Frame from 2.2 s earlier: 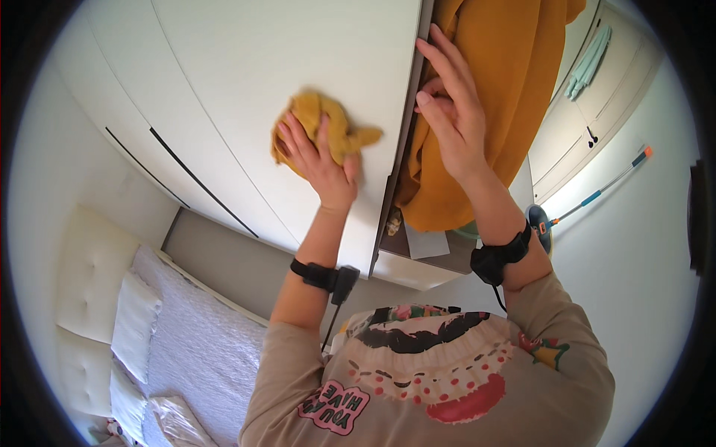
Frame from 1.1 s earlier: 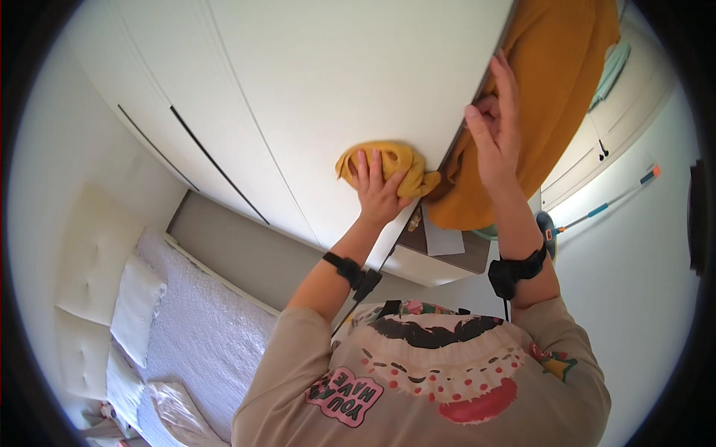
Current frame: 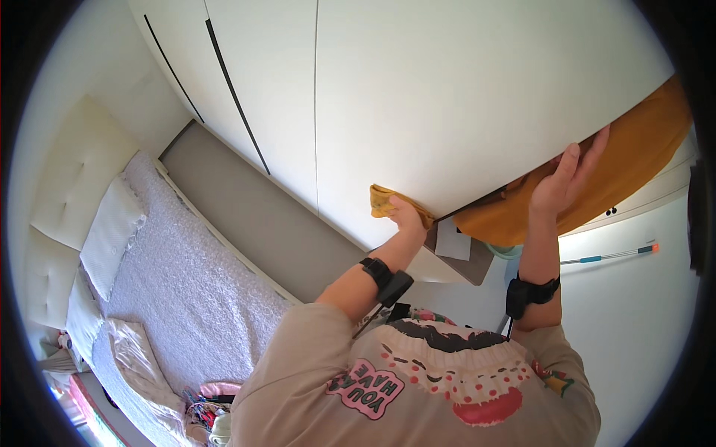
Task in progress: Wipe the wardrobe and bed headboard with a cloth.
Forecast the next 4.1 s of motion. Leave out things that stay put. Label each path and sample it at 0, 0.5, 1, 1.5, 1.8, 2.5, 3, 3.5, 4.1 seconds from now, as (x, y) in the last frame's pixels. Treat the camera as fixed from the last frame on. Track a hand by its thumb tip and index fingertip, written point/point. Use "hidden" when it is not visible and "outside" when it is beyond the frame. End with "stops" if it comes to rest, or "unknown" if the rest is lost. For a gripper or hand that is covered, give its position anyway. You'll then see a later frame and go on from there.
yellow cleaning cloth: (396, 205) (354, 188) (366, 173) (289, 142) (182, 158) (114, 106) hidden hidden hidden
left hand: (393, 198)/(400, 200) (338, 183)/(351, 181) (336, 170)/(349, 160) (257, 129)/(282, 110) (161, 163)/(176, 145) (78, 108)/(97, 87) (46, 156)/(55, 147) (32, 161)/(36, 156) (170, 171)/(176, 168)
right hand: (580, 149)/(605, 125) (570, 178)/(587, 167) (449, 148)/(438, 143) (239, 72)/(218, 71) (189, 111)/(184, 113) (125, 86)/(108, 103) unknown

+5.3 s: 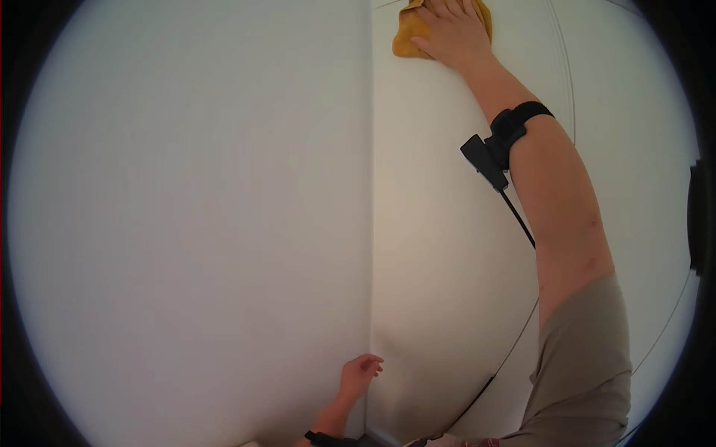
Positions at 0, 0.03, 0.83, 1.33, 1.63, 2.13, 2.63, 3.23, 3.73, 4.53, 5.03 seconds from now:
yellow cleaning cloth: (440, 26) (437, 23) (297, 65) (266, 216) (239, 54) (190, 134) (227, 40) (223, 215) (248, 217) (306, 312) (240, 232)
left hand: (375, 362)/(380, 361) (374, 363)/(380, 361) (305, 265)/(312, 266) (242, 262)/(248, 262) (226, 263)/(231, 263) (179, 250)/(183, 250) (184, 266)/(189, 269) (188, 261)/(192, 262) (214, 261)/(219, 264) (236, 279)/(241, 284) (208, 234)/(214, 238)
right hand: (418, 36)/(427, 4) (412, 34)/(419, 2) (278, 99)/(281, 62) (262, 227)/(254, 211) (228, 78)/(229, 51) (183, 162)/(180, 138) (223, 67)/(220, 36) (221, 237)/(210, 214) (246, 233)/(237, 213) (299, 319)/(294, 305) (237, 239)/(231, 224)

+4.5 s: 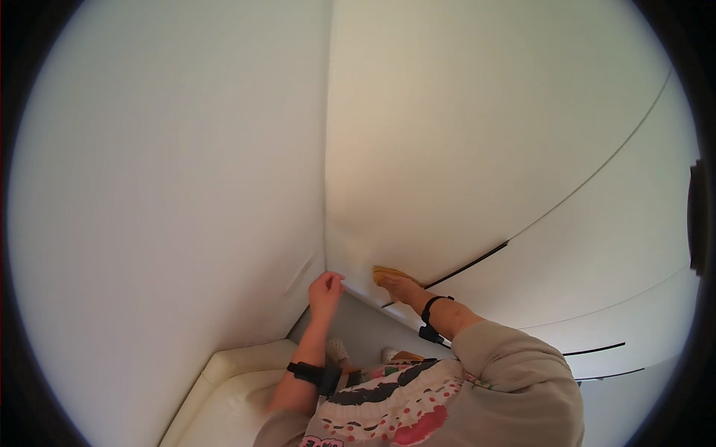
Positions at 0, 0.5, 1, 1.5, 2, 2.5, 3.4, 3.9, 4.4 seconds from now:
yellow cleaning cloth: (394, 278) (306, 227) (241, 104) (225, 68) (254, 56) (364, 161) (320, 262) (303, 295) (212, 276)
left hand: (336, 276)/(342, 278) (282, 244)/(291, 245) (278, 254)/(288, 253) (293, 281)/(302, 282) (295, 295)/(302, 295) (275, 301)/(283, 301) (287, 285)/(289, 280) (343, 299)/(334, 278) (226, 269)/(222, 255)
right hand: (390, 289)/(378, 278) (306, 237)/(289, 224) (247, 129)/(226, 103) (222, 96)/(206, 68) (254, 83)/(244, 62) (357, 163)/(361, 151) (331, 273)/(320, 250) (334, 263)/(329, 256) (308, 277)/(308, 266)

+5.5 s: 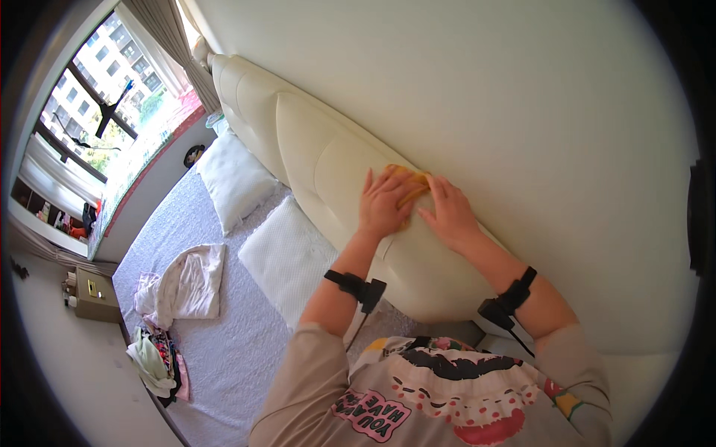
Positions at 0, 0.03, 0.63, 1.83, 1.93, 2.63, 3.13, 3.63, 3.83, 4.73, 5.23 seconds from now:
yellow cleaning cloth: (402, 192) (396, 187) (303, 110) (409, 204) (425, 215) (411, 307) (422, 300) (406, 243) (407, 254) (392, 265) (371, 199)
left hand: (411, 201)/(418, 184) (403, 195)/(412, 179) (303, 113)/(309, 102) (411, 221)/(419, 208) (422, 230)/(431, 219) (382, 299)/(408, 279) (409, 299)/(415, 270) (360, 215)/(365, 209) (384, 231)/(384, 222) (366, 248)/(377, 238) (398, 196)/(372, 176)
right hand: (425, 208)/(433, 177) (420, 205)/(428, 174) (407, 200)/(410, 172) (423, 157)/(419, 143) (432, 151)/(425, 143) (421, 301)/(408, 286) (451, 303)/(451, 279) (412, 229)/(402, 221) (399, 226)/(388, 220) (384, 233)/(374, 225) (415, 195)/(418, 176)

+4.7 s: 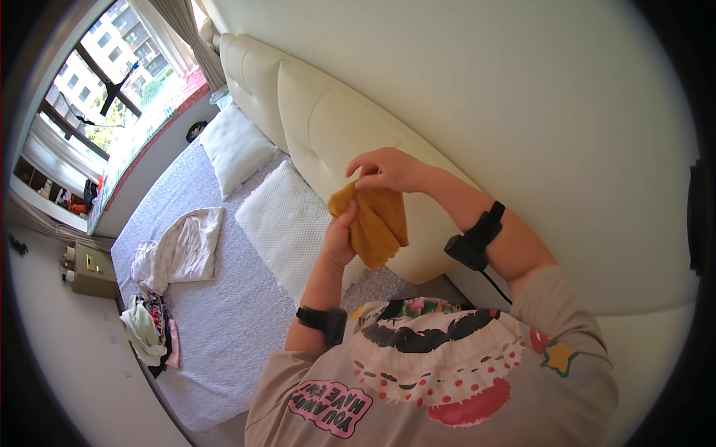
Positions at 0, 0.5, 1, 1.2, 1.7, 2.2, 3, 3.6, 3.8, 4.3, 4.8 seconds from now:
yellow cleaning cloth: (373, 221) (357, 155) (348, 158) (340, 152) (309, 113) (263, 70) (273, 167) (302, 187) (308, 196) (285, 160) (291, 167)
left hand: (347, 202)/(360, 195) (384, 153)/(358, 132) (373, 158)/(366, 130) (369, 151)/(362, 120) (328, 105)/(324, 81) (276, 58)/(274, 48) (280, 156)/(288, 162) (313, 180)/(308, 175) (321, 198)/(318, 193) (308, 151)/(289, 136) (313, 171)/(298, 155)
right hand: (364, 183)/(355, 176) (402, 154)/(407, 136) (384, 146)/(387, 131) (382, 141)/(385, 121) (345, 116)/(350, 94) (310, 95)/(321, 75) (310, 99)/(315, 81) (313, 103)/(320, 84) (312, 105)/(320, 85) (312, 105)/(320, 87) (314, 97)/(317, 86)

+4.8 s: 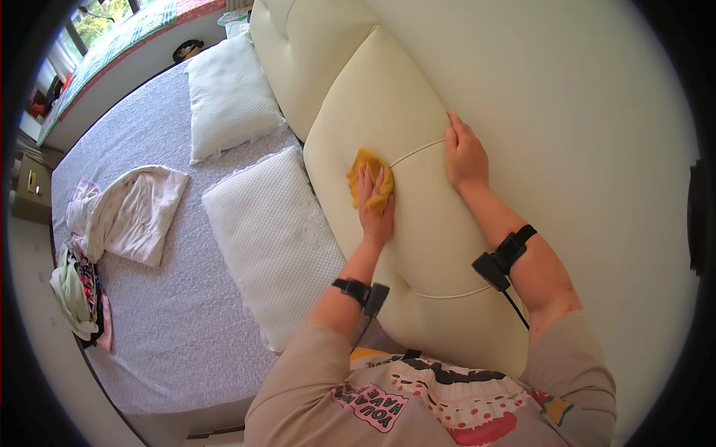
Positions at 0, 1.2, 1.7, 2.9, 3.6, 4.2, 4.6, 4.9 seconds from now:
yellow cleaning cloth: (370, 181) (343, 248) (378, 243) (396, 243) (398, 269) (463, 210) (475, 235) (461, 239)
left hand: (395, 197)/(387, 173) (350, 248)/(349, 243) (375, 222)/(374, 222) (411, 249)/(406, 236) (400, 255)/(400, 251) (486, 220)/(496, 200) (491, 260)/(506, 241) (471, 259)/(490, 247)
right hand: (450, 130)/(450, 114) (455, 137)/(455, 119) (440, 116)/(440, 95) (490, 213)/(487, 206) (485, 214)/(482, 204) (509, 205)/(501, 196) (513, 204)/(503, 197) (504, 207)/(495, 204)

